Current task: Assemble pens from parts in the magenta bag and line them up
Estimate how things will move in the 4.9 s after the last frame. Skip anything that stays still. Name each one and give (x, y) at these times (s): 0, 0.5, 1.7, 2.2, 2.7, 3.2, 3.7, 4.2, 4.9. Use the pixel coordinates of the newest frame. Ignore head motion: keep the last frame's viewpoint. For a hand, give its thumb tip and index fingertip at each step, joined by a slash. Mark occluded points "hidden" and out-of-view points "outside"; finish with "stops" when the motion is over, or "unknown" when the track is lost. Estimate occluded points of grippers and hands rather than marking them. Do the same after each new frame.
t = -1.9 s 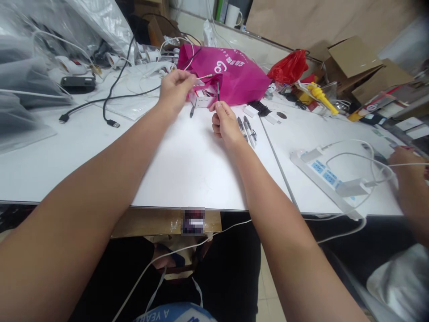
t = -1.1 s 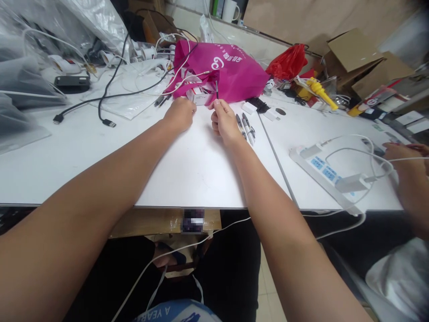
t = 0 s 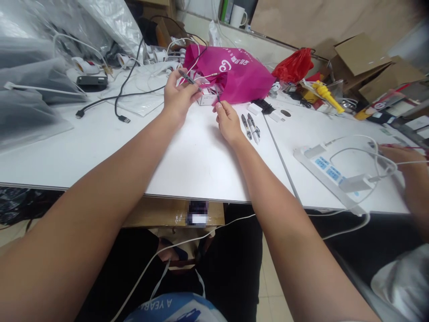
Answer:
pen barrel with black refill: (218, 100) (213, 102) (210, 104) (212, 106) (213, 106) (213, 107) (214, 109) (212, 107) (211, 106)
grey pen grip section: (188, 78) (176, 73) (192, 80) (201, 86) (207, 94) (206, 97) (209, 102) (208, 99) (209, 98)
left hand: (201, 86)/(192, 67) (192, 76)/(193, 75) (206, 86)/(201, 87) (211, 98)/(206, 93) (213, 107)/(212, 101) (210, 110)/(212, 105) (210, 94)/(202, 91) (208, 88)/(201, 85) (206, 89)/(201, 86)
right hand: (216, 94)/(214, 113) (209, 101)/(210, 117) (206, 104)/(209, 118) (208, 105)/(206, 116) (208, 103)/(206, 114) (206, 106)/(205, 114) (205, 105)/(207, 116) (203, 103)/(206, 116) (200, 93)/(208, 113)

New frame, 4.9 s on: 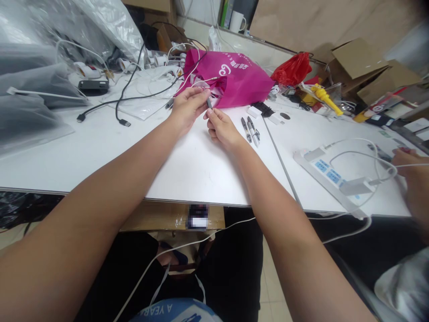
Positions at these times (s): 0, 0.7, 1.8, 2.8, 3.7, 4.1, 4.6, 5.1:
pen barrel with black refill: (211, 110) (208, 114) (209, 113) (207, 115) (207, 110) (219, 112) (221, 114) (249, 103)
grey pen grip section: (209, 102) (207, 108) (208, 106) (206, 107) (207, 103) (223, 94) (227, 100) (253, 91)
left hand: (206, 93)/(201, 91) (208, 93)/(203, 95) (205, 90)/(211, 99) (206, 90)/(211, 100) (206, 89)/(211, 98) (206, 90)/(208, 101) (203, 98)/(203, 107) (202, 103)/(202, 108)
right hand: (200, 97)/(208, 117) (197, 107)/(207, 119) (200, 107)/(206, 119) (198, 107)/(207, 121) (198, 103)/(206, 120) (208, 100)/(213, 110) (211, 107)/(213, 111) (249, 100)/(243, 102)

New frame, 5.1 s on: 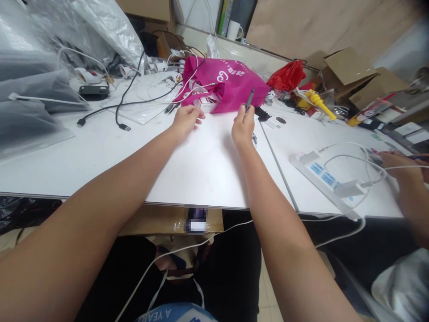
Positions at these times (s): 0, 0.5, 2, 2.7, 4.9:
pen barrel with black refill: (246, 109) (254, 124) (251, 133) stops
grey pen grip section: (250, 98) (254, 118) (247, 125) stops
clear pen barrel with black clip: hidden hidden hidden (184, 115) (203, 111)
left hand: (201, 109)/(201, 113) (179, 99)/(177, 103) (181, 104)/(179, 111) (182, 116)/(185, 115) (203, 110)/(200, 111)
right hand: (246, 106)/(241, 108) (253, 128)/(253, 127) (217, 124)/(212, 122) (213, 125)/(209, 120) (200, 101)/(201, 118)

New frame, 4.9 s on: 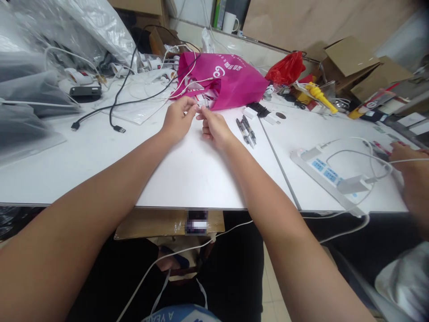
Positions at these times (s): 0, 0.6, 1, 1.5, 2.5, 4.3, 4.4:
left hand: (199, 108)/(196, 109) (204, 109)/(202, 109) (205, 112)/(201, 108) (205, 112)/(199, 106) (203, 105)/(195, 101) (202, 96)/(192, 97) (205, 98)/(194, 99)
right hand: (195, 98)/(197, 116) (201, 95)/(207, 114) (198, 95)/(207, 116) (196, 96)/(206, 116) (200, 99)/(202, 115) unknown

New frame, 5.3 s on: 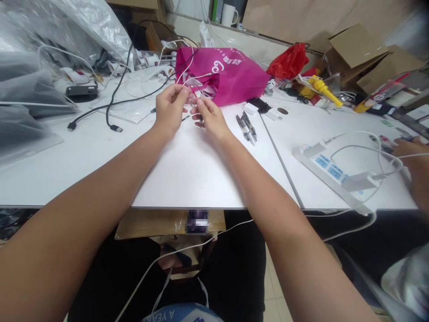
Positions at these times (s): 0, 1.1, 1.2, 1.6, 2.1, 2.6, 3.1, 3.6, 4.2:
clear pen barrel with black clip: (200, 115) (208, 110) (207, 109) (206, 111) (208, 110) (210, 110) (207, 110) (209, 109) (212, 113)
left hand: (188, 89)/(190, 93) (204, 113)/(201, 118) (203, 108)/(202, 115) (203, 112)/(203, 116) (193, 112)/(192, 111) (196, 122)/(202, 117) (196, 121)/(202, 117) (201, 121)/(204, 116) (177, 103)/(170, 103)
right hand: (192, 93)/(189, 103) (203, 85)/(198, 96) (202, 86)/(197, 97) (200, 88)/(196, 98) (206, 90)/(199, 95) (206, 85)/(203, 93) (202, 89)/(203, 97) (204, 83)/(206, 99) (206, 88)/(208, 101)

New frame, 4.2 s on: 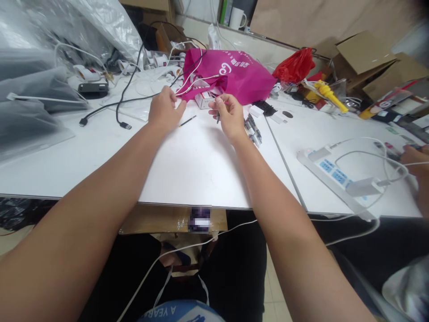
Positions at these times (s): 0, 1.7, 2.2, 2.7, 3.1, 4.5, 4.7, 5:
clear pen barrel with black clip: (219, 114) (218, 115) (211, 116) (203, 117) (202, 116) (198, 109) (203, 104) (203, 101)
thin black ink refill: (188, 121) (190, 116) (199, 107) (198, 104) (196, 103) (193, 96) (201, 97) (201, 95)
left hand: (184, 102)/(178, 102) (195, 107)/(195, 103) (200, 94)/(201, 90) (197, 86)/(195, 92) (199, 79)/(193, 90) (186, 80)/(181, 79) (202, 86)/(193, 86) (201, 84)/(194, 84)

